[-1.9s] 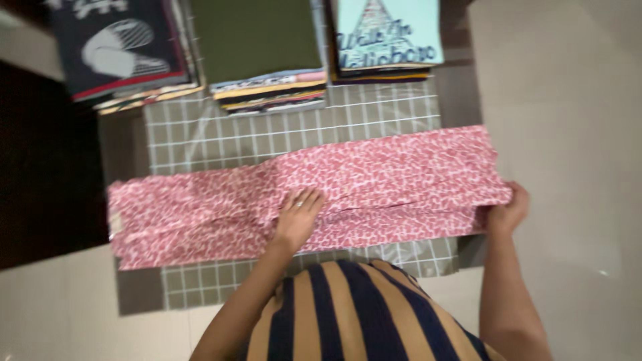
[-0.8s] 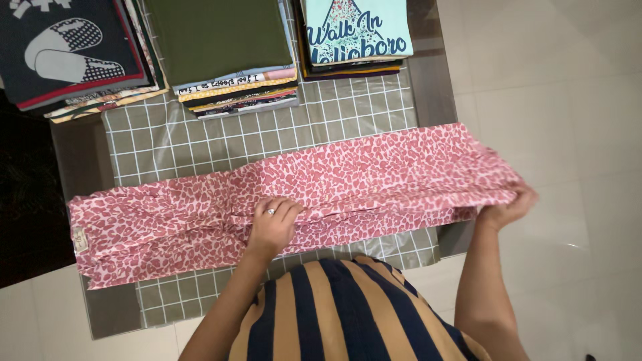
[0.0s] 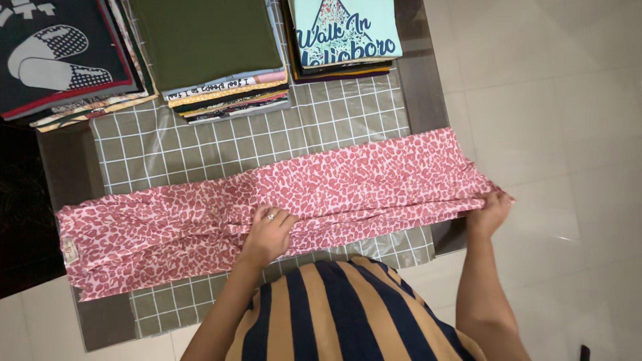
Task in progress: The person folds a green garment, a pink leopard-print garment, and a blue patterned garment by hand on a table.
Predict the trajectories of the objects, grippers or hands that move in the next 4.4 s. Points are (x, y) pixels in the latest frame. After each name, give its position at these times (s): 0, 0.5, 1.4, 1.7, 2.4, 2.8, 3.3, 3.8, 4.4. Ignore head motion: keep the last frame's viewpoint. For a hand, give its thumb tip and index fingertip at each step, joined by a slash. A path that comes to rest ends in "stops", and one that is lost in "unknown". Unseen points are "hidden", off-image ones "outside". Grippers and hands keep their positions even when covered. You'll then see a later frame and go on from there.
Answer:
pink leopard-print garment: (283, 211) (280, 211) (284, 211) (284, 213) (281, 213) (280, 212) (297, 213) (287, 215) (258, 221)
left hand: (287, 229)/(295, 218) (291, 229)/(288, 219) (268, 213)/(271, 200) (266, 219)/(272, 207) (272, 217)/(270, 213) (266, 195)/(256, 189) (291, 220)/(294, 204) (273, 209)/(274, 199) (286, 216)/(289, 190)
right hand: (486, 198)/(486, 194) (488, 196)/(485, 192) (526, 121)/(533, 118) (543, 137)/(545, 136) (501, 158)/(498, 162) (479, 152)/(481, 158) (348, 200)/(347, 190) (349, 185)/(351, 172) (444, 162)/(450, 154)

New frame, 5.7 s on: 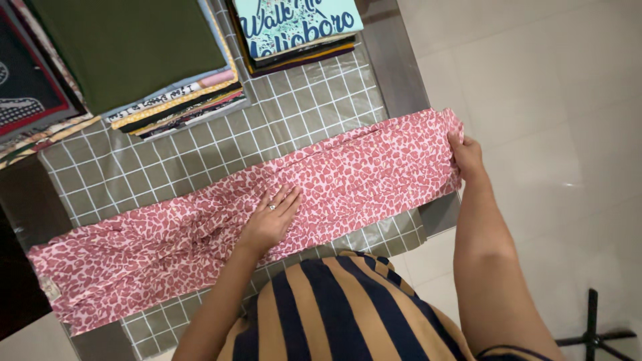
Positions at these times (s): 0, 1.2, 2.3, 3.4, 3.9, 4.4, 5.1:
pink leopard-print garment: (261, 219) (280, 217) (249, 229) (207, 244) (210, 244) (103, 313) (144, 273)
left hand: (289, 217)/(300, 195) (300, 230)/(297, 198) (212, 218)/(221, 197) (222, 234)/(195, 221) (243, 241)/(209, 221) (161, 289)/(170, 256) (190, 291)/(191, 282)
right hand: (450, 132)/(447, 142) (459, 139)/(451, 140) (378, 182)/(376, 160) (309, 182)/(313, 153) (325, 195)/(319, 189) (51, 315)/(54, 319) (186, 226)/(195, 214)

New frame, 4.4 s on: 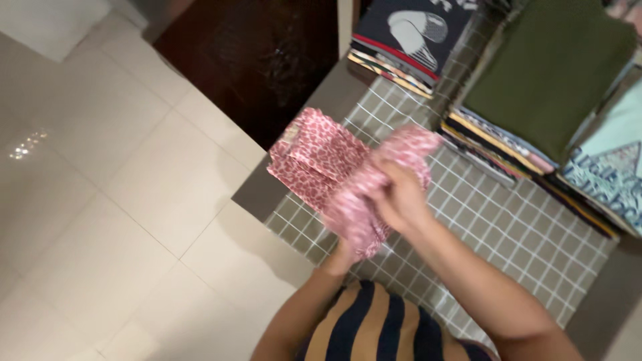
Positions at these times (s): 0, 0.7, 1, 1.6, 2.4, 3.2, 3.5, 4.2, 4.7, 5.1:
pink leopard-print garment: (346, 180) (338, 180) (367, 187) (378, 189) outside (584, 61) (588, 56) (578, 71) stops
left hand: (358, 205)/(379, 196) (343, 222)/(343, 217) (341, 228)/(320, 218) (360, 235)/(360, 224) outside (525, 72)/(516, 64) (553, 65)/(550, 31) (561, 121)/(581, 85) (582, 110)/(587, 76) (585, 112)/(615, 62)
right hand: (379, 161)/(373, 163) (396, 193)/(403, 193) (412, 226)/(419, 224) (426, 215)/(417, 220) outside (601, 127)/(592, 121) (607, 125)/outside (579, 61)/(615, 32) (593, 9)/outside outside

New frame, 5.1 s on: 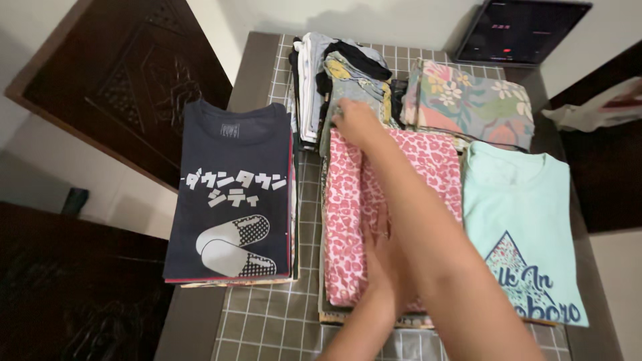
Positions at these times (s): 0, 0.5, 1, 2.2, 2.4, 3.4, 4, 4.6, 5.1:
blue and yellow patterned garment: (356, 88) (356, 89) (362, 60) outside outside outside outside outside outside
left hand: (429, 261)/(415, 207) (424, 254)/(410, 206) (419, 263)/(399, 219) outside outside outside outside outside outside
right hand: (332, 116)/(339, 106) (342, 101)/(351, 104) (401, 16)/(402, 25) outside outside outside outside outside outside

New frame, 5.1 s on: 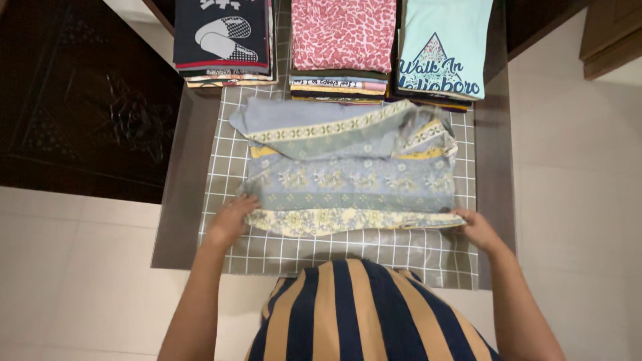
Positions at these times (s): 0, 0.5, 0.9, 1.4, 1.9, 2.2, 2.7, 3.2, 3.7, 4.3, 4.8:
blue and yellow patterned garment: (346, 172) (343, 190) (339, 196) (336, 192) (344, 188) (344, 180) (346, 187) (351, 191) (364, 191) (373, 204) (329, 193)
left hand: (238, 220)/(257, 201) (236, 242)/(243, 238) (251, 228)/(249, 218) (277, 152)/(276, 129) (271, 119)/(271, 109) (302, 167)/(306, 151) (282, 204)/(278, 177) (295, 198)/(289, 182) (309, 221)/(296, 174) (275, 188)/(277, 172) (206, 184)/(204, 172)
right hand: (461, 221)/(451, 215) (464, 254)/(457, 250) (446, 236)/(445, 235) (386, 134)/(389, 111) (437, 124)/(439, 118) (403, 157)/(397, 140) (436, 182)/(438, 166) (325, 215)/(327, 180) (309, 213)/(313, 177) (335, 184)/(330, 182) (334, 130)/(329, 117)

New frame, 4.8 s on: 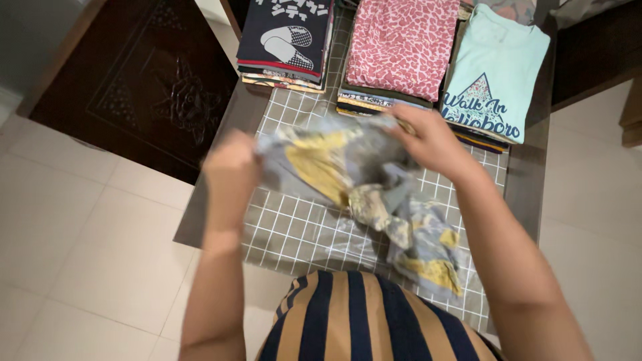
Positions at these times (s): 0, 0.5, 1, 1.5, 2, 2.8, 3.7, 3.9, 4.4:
blue and yellow patterned garment: (371, 186) (235, 123) (308, 170) (370, 204) (385, 209) (389, 198) stops
left hand: (257, 158)/(258, 147) (223, 239)/(202, 191) (364, 246)/(368, 230) (392, 253)/(400, 245) (328, 142)/(309, 128) (327, 132)/(317, 115) (327, 259)/(327, 255) (325, 244)/(322, 242) (332, 275)/(338, 255)

